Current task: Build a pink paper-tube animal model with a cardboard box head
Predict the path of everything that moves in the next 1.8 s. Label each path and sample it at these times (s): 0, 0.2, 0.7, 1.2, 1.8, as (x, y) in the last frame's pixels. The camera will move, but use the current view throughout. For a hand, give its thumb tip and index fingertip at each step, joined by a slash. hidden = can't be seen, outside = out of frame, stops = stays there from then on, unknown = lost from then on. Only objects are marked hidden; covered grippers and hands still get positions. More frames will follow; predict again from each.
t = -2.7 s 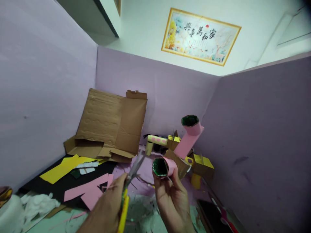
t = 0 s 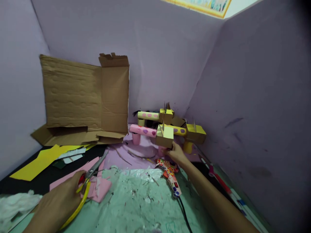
scissors with red and yellow handles: hidden hidden (84, 186) (91, 185) (73, 227)
right hand: (162, 151)/(162, 142) (162, 145)/(162, 141) (174, 151)/(175, 141) (216, 208)/(219, 211) outside

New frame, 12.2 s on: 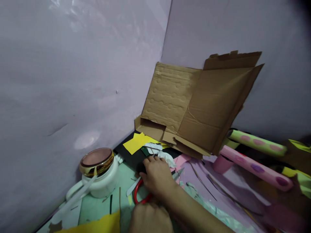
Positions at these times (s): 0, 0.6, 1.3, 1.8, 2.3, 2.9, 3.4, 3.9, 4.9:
scissors with red and yellow handles: (144, 193) (144, 193) (144, 193) (144, 193) (144, 193) (167, 196) (176, 197) hidden hidden
black string: hidden hidden (161, 145) (234, 160) hidden hidden hidden hidden (263, 199)
left hand: (158, 217)/(161, 222) (162, 213)/(163, 211) (164, 212)/(166, 212) (187, 174)/(183, 155) outside (179, 232)/outside outside unknown
right hand: (141, 172)/(145, 166) (159, 145)/(160, 148) (161, 144)/(161, 145) outside unknown

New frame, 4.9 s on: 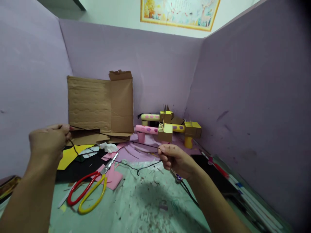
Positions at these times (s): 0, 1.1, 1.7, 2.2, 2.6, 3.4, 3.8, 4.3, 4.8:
black string: (119, 139) (141, 197) (140, 196) (138, 197) (131, 200) (132, 198) (132, 196) (139, 196) (143, 191)
left hand: (74, 130)/(74, 129) (136, 183)/(139, 194) (141, 180)/(140, 174) (140, 178)/(138, 185) (132, 172)/(132, 176) (130, 174)/(127, 174) (130, 175)/(126, 175) (139, 174)/(135, 178) (145, 190)/(146, 174)
right hand: (161, 148)/(160, 154) (154, 157)/(155, 163) (144, 165)/(139, 177) (138, 173)/(135, 182) (135, 180)/(128, 186) (139, 185)/(150, 195) (141, 182)/(140, 186) (146, 175)/(145, 181) (146, 177)/(144, 183)

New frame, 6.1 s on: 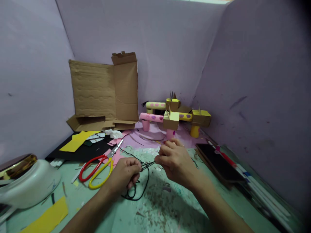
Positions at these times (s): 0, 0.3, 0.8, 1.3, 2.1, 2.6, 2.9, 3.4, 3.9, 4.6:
black string: (144, 173) (143, 175) (143, 175) (143, 178) (144, 177) (144, 179) (143, 179) (140, 189) (138, 177) (143, 183)
left hand: (143, 167)/(141, 171) (139, 172)/(140, 175) (135, 172)/(135, 180) (136, 175)/(137, 184) (145, 163)/(140, 164) (148, 165)/(142, 164) (146, 165)/(140, 162) (149, 181)/(149, 179) (138, 159)/(136, 167) (141, 162)/(139, 170)
right hand: (159, 157)/(156, 164) (158, 158)/(157, 165) (157, 166)/(153, 164) (141, 178)/(134, 182) (142, 167)/(141, 172) (142, 167)/(141, 173) (144, 166)/(146, 171) (142, 185)/(144, 189) (145, 162)/(140, 161) (141, 175)/(145, 177)

